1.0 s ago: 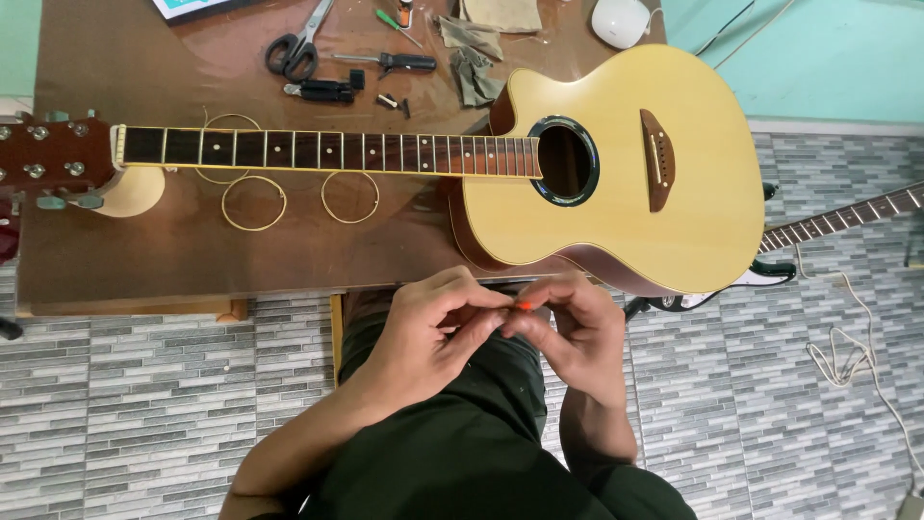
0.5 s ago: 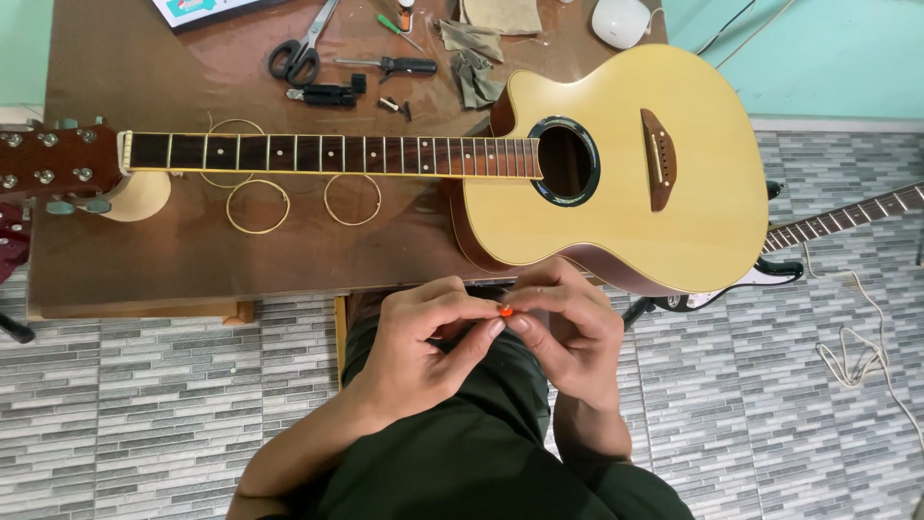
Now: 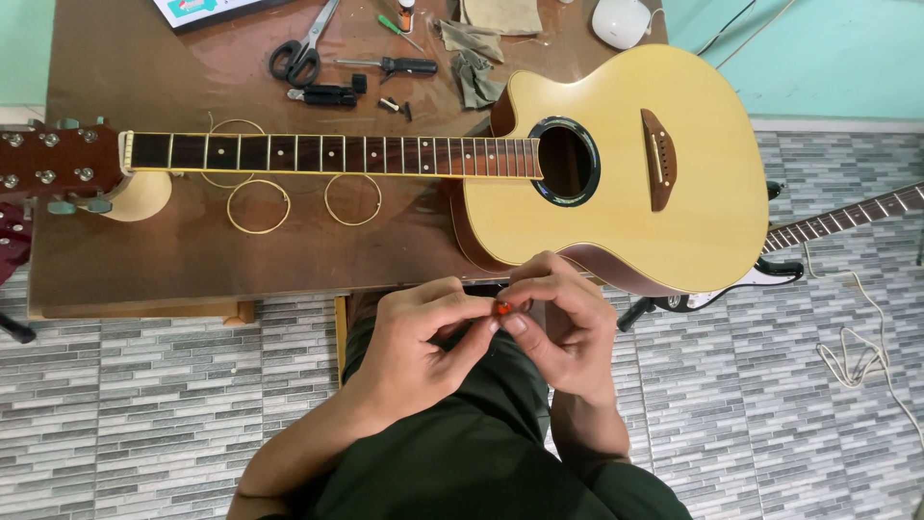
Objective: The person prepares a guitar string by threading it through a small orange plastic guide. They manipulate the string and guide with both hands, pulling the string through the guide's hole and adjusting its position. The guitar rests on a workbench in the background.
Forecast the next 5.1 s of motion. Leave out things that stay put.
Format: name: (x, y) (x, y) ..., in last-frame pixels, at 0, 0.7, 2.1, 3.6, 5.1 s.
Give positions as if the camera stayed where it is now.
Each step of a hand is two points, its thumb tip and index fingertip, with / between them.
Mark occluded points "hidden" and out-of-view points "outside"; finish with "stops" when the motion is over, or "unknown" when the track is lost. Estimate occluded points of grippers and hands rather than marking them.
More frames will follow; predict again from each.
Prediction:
small orange plastic guide: (502, 308) (508, 289) (524, 291) (521, 298) (466, 298)
left hand: (494, 314)/(509, 311) (492, 290)/(505, 283) (519, 290)/(525, 280) (511, 300)/(525, 305) (461, 310)/(457, 298)
right hand: (504, 312)/(502, 304) (517, 287)/(508, 284) (523, 288)/(526, 279) (535, 304)/(530, 296) (467, 306)/(482, 297)

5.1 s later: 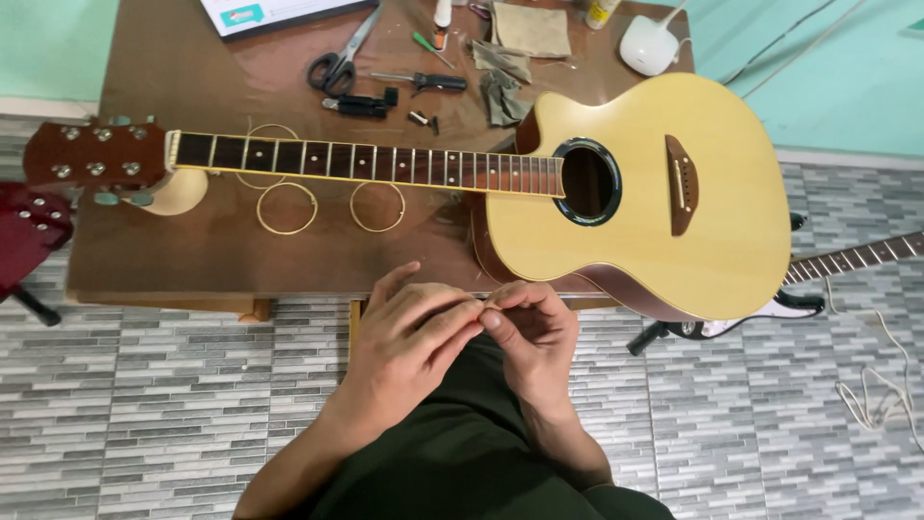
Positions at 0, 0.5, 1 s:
small orange plastic guide: (485, 306) (484, 321) (464, 320)
left hand: (479, 318)/(477, 306) (484, 322)/(489, 317) (455, 323)/(456, 319)
right hand: (485, 314)/(500, 307) (489, 325)/(505, 317) (462, 328)/(467, 318)

